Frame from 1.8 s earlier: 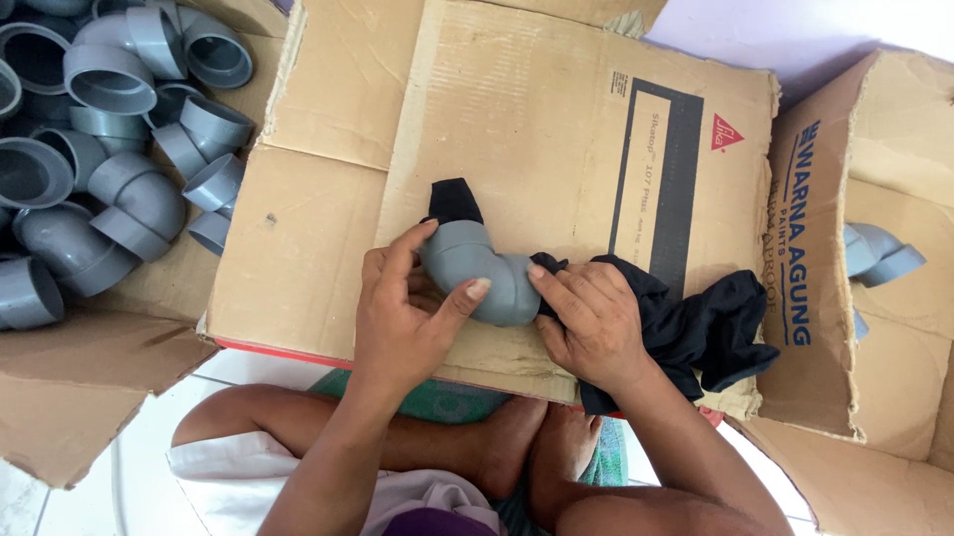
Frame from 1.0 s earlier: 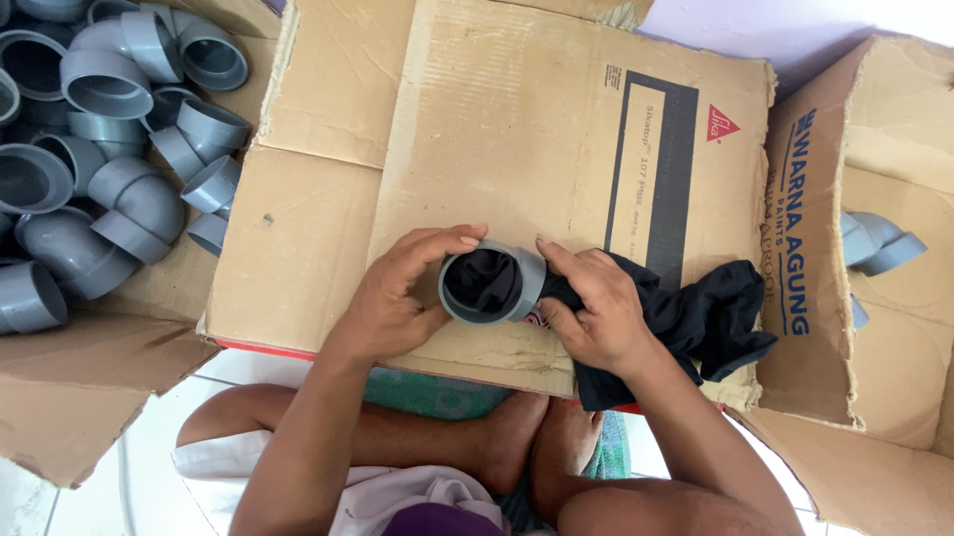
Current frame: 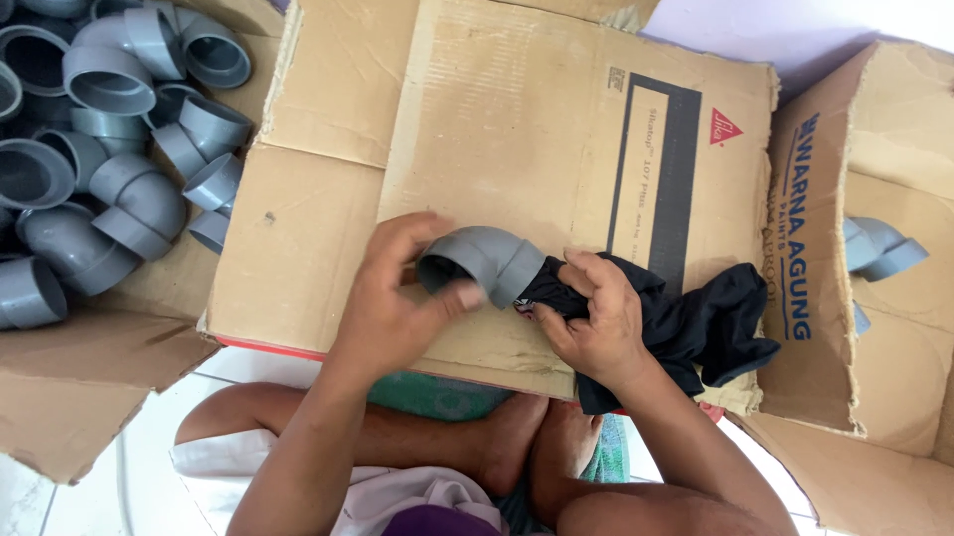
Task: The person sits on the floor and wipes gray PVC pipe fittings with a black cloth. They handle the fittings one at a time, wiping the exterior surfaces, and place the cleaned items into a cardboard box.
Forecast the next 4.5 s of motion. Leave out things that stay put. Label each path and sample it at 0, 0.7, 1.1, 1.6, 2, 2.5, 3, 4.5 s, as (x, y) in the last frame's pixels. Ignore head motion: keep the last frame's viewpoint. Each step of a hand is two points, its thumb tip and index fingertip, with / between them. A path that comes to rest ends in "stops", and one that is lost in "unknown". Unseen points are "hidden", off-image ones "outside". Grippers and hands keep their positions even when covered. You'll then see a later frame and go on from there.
gray PVC elbow fitting: (483, 264) (490, 274) (392, 233) (489, 313) (566, 349) (773, 397) outside (928, 291)
black cloth: (666, 323) (666, 322) (664, 326) (653, 301) (653, 301) (653, 301) (653, 301) hidden
left hand: (481, 288)/(450, 225) (456, 268)/(481, 253) (394, 243)/(349, 247) (476, 332)/(462, 275) (536, 378)/(512, 292) (698, 428)/(658, 310) (853, 489)/(823, 349) (853, 364)/(887, 301)
right hand: (543, 302)/(577, 250) (547, 306)/(569, 240) (568, 278)/(556, 246) (517, 360)/(537, 271) (579, 411)/(607, 316) (712, 439)/(780, 327) (838, 461)/(903, 356) (889, 341)/(917, 282)

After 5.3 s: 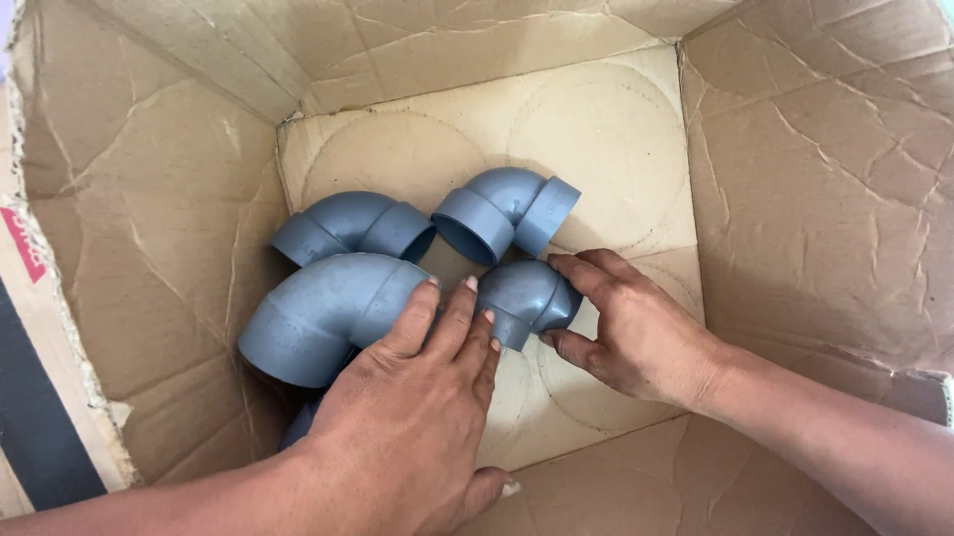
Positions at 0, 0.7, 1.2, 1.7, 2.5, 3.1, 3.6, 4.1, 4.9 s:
gray PVC elbow fitting: (507, 208) (507, 208) (502, 210) (508, 212) (503, 206) (512, 205) (517, 206) (512, 211) (516, 247)
left hand: (518, 489)/(494, 335) (503, 480)/(483, 325) (478, 480)/(498, 303) (485, 460)/(486, 280) (514, 470)/(507, 279) (511, 448)/(511, 252) (514, 449)/(517, 254) (512, 443)/(516, 250) (485, 471)/(511, 309)
right hand: (550, 341)/(546, 262) (544, 339)/(544, 257) (542, 266)/(556, 178) (545, 264)/(562, 171) (542, 317)/(520, 248) (543, 317)/(520, 237) (542, 320)/(519, 235) (537, 319)/(518, 229) (552, 362)/(529, 278)

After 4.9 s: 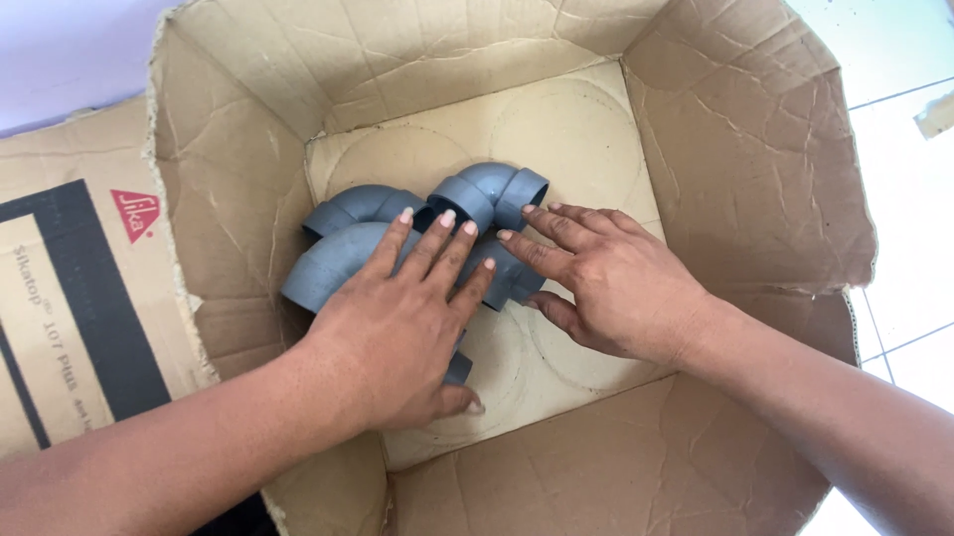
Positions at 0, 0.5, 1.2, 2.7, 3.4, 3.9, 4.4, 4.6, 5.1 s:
black cloth: hidden (15, 477) (15, 477) (15, 477) (15, 477) (15, 477) (119, 524) (55, 524) outside
left hand: (481, 407)/(491, 261) (375, 507)/(394, 373) outside outside outside outside outside outside outside
right hand: (529, 304)/(504, 235) (454, 424)/(418, 352) outside outside outside outside outside outside outside

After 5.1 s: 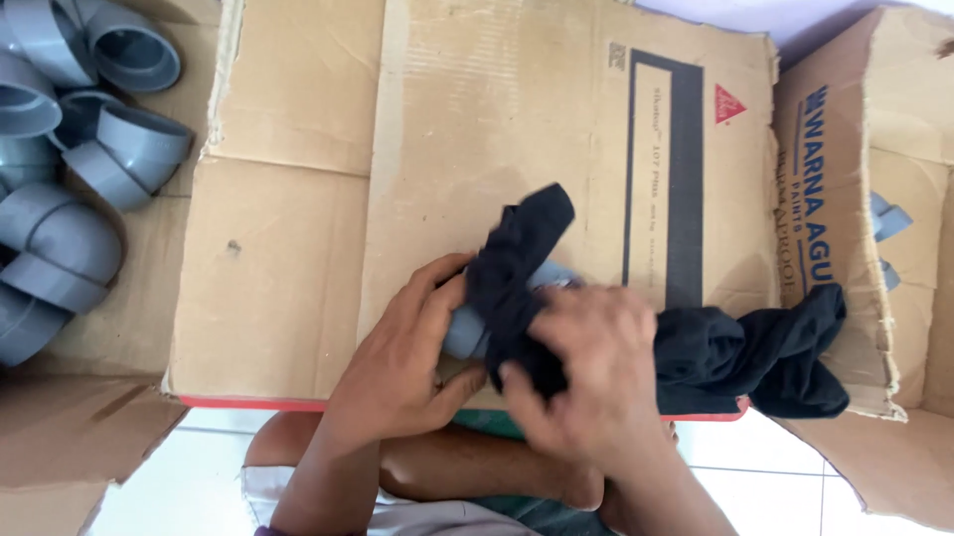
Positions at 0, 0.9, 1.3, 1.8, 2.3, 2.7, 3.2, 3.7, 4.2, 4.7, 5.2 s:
black cloth: (663, 339) (664, 320) (664, 331) (660, 329) (664, 321) (729, 333) (751, 331) (781, 343) (767, 346) stops
gray PVC elbow fitting: (492, 317) (497, 315) (504, 326) (501, 341) (506, 346) (552, 335) (587, 314) (627, 320) (623, 308) (619, 302) (622, 289)
left hand: (479, 370)/(475, 269) (494, 357)/(481, 269) (510, 396)/(485, 272) (505, 380)/(487, 277) (508, 390)/(496, 275) (556, 375)/(546, 262) (588, 365)/(558, 257) (609, 369)/(595, 267) (593, 356)/(585, 268) (581, 352)/(586, 274) (563, 337)/(585, 263)
right hand: (505, 369)/(526, 330) (548, 330)/(563, 294) (549, 336)/(569, 306) (546, 338)/(569, 310) (550, 338)/(574, 320) (613, 346)/(631, 317) (634, 361)/(665, 343) (722, 326)/(688, 299) (627, 356)/(621, 318) (620, 361)/(609, 336) (630, 359)/(601, 334)

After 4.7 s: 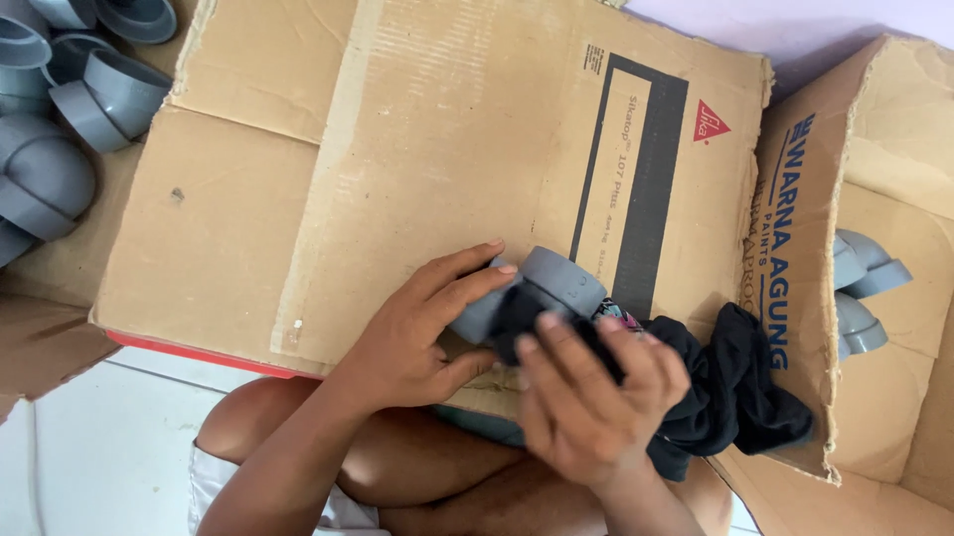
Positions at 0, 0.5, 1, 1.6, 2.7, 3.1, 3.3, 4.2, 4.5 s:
black cloth: (693, 380) (689, 382) (703, 406) (678, 391) (688, 391) stops
left hand: (499, 353)/(507, 273) (487, 336)/(507, 261) (516, 340)/(505, 256) (496, 346)/(500, 253) (494, 348)/(508, 273) (497, 352)/(513, 284) (490, 346)/(510, 277) (491, 361)/(510, 321) (505, 359)/(499, 319)
right hand: (526, 367)/(521, 340) (535, 365)/(513, 336) (543, 351)/(529, 318) (503, 389)/(482, 349) (509, 364)/(523, 344) (510, 360)/(549, 305) (514, 374)/(524, 330) (533, 355)/(521, 332) (562, 340)/(563, 312)

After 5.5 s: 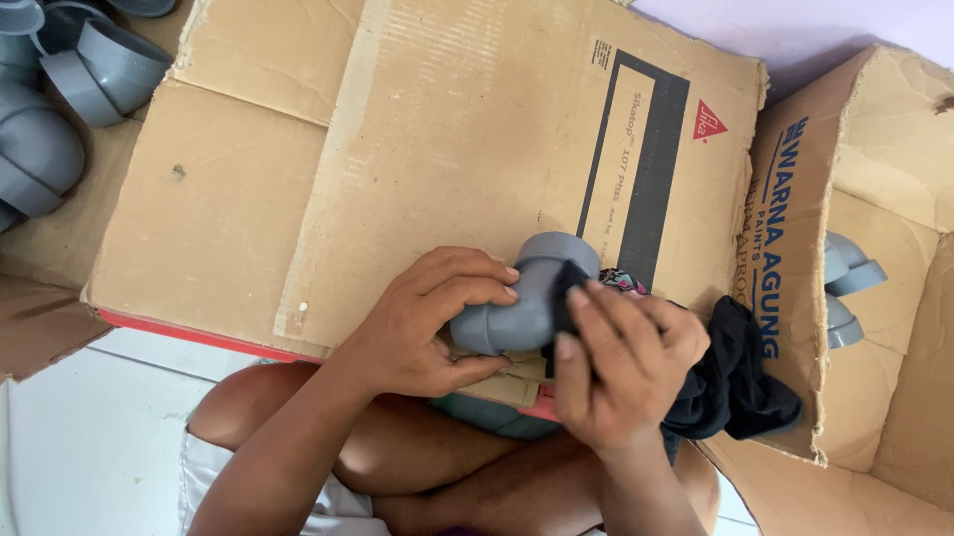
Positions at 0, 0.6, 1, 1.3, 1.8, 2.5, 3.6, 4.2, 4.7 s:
black cloth: (701, 380) (675, 374) (693, 381) (713, 383) (701, 377) (696, 380) (702, 381) (700, 379) (679, 370)
gray PVC elbow fitting: (525, 301) (538, 299) (540, 302) (541, 295) (534, 295) (538, 295) (535, 294) (536, 289) (535, 284)
left hand: (517, 361)/(512, 301) (500, 343)/(497, 306) (519, 353)/(512, 323) (492, 330)/(517, 303) (519, 350)/(520, 323) (521, 343)/(523, 295) (519, 339)/(518, 296) (504, 323)/(534, 302) (506, 355)/(484, 300)
right hand: (566, 333)/(574, 295) (523, 386)/(492, 361) (557, 329)/(570, 277) (600, 329)/(597, 326) (544, 328)/(545, 288) (540, 344)/(533, 341) (561, 320)/(557, 316) (554, 345)/(543, 319) (505, 379)/(480, 335)

